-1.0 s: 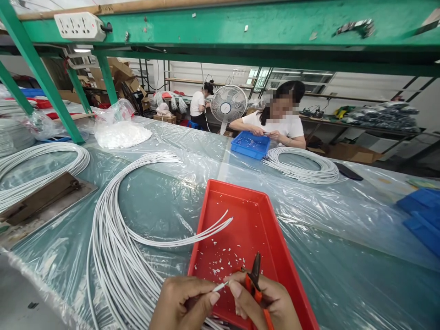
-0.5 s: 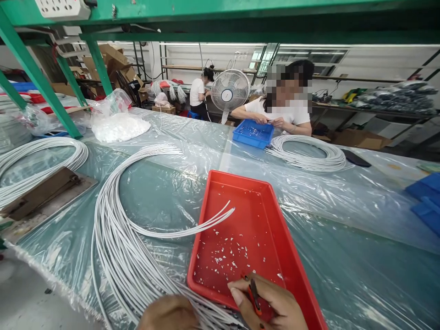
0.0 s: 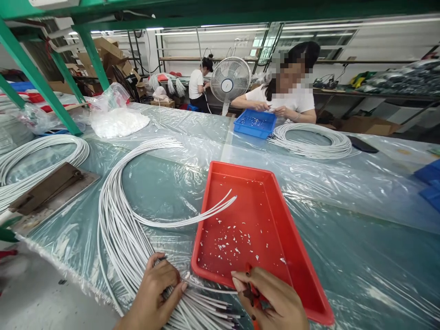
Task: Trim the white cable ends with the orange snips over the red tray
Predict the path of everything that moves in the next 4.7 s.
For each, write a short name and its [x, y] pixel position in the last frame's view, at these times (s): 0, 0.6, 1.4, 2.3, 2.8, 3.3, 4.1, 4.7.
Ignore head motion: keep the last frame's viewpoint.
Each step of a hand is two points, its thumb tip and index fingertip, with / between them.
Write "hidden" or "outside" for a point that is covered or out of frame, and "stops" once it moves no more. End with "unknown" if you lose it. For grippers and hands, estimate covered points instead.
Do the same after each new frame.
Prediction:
orange snips: [254, 298] [270, 320] [274, 309] outside outside [228, 329] [293, 295] [284, 260]
large bundle of white cables: [122, 237] [122, 237] [125, 250] [125, 244] [124, 241] [124, 239] [128, 243] [131, 242]
right hand: [241, 283]/[235, 280] [267, 296]/[255, 291] [286, 303]/[267, 297] outside outside [238, 329]/outside [286, 283]/[271, 270] [277, 254]/[276, 256]

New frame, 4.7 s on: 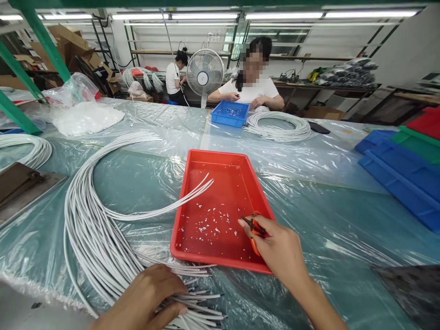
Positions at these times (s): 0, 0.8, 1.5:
orange snips: [255, 231] [267, 244] [268, 243]
large bundle of white cables: [96, 238] [91, 231] [91, 231]
small bunch of white cables: [177, 204] [177, 204] [193, 210]
left hand: [186, 304]/[193, 295] [188, 242]/[196, 237] [196, 209]/[194, 222]
right hand: [249, 226]/[248, 229] [259, 236]/[252, 230] [258, 235]/[251, 231]

